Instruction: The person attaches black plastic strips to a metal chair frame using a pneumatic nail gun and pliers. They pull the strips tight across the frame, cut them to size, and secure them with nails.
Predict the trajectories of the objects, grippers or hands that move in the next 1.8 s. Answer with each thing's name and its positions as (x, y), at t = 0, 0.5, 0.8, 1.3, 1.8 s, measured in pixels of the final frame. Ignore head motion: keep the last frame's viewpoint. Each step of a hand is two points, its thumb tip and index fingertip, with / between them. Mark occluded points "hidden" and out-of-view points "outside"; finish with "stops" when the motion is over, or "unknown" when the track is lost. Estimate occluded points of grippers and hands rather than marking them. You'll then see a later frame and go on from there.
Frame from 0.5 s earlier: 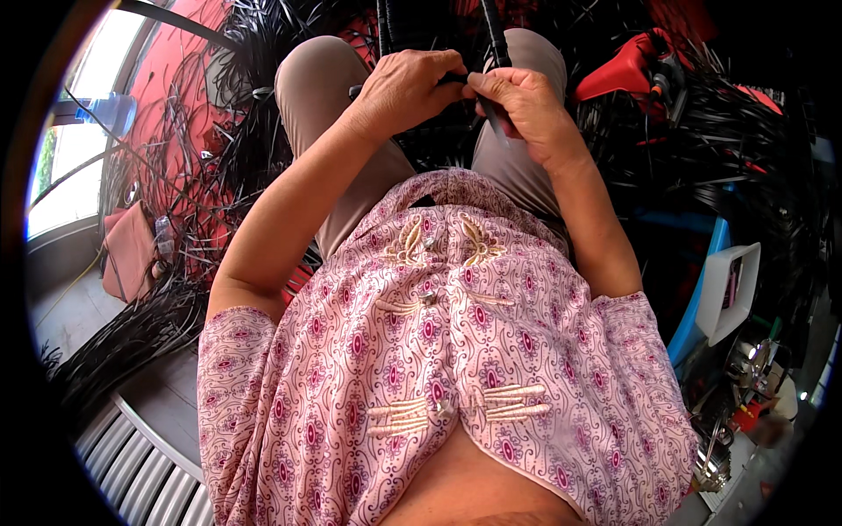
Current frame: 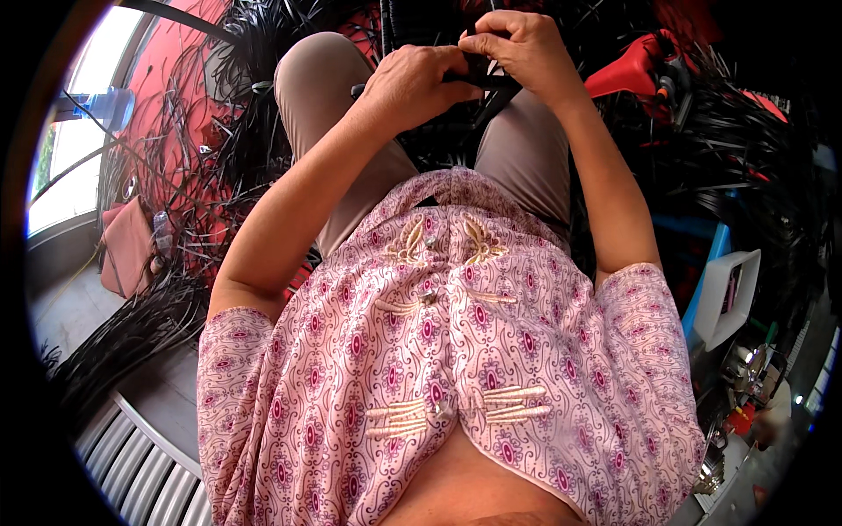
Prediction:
black plastic strip: (492, 105) (493, 111) (497, 109) (472, 99) (477, 90)
left hand: (475, 96)/(458, 72) (477, 99)/(478, 70) (467, 98)/(470, 74) (459, 96)/(468, 68) (466, 89)/(463, 76)
right hand: (463, 40)/(472, 36) (463, 50)/(466, 32) (526, 81)/(528, 76) (472, 108)/(470, 118) (490, 87)/(476, 104)

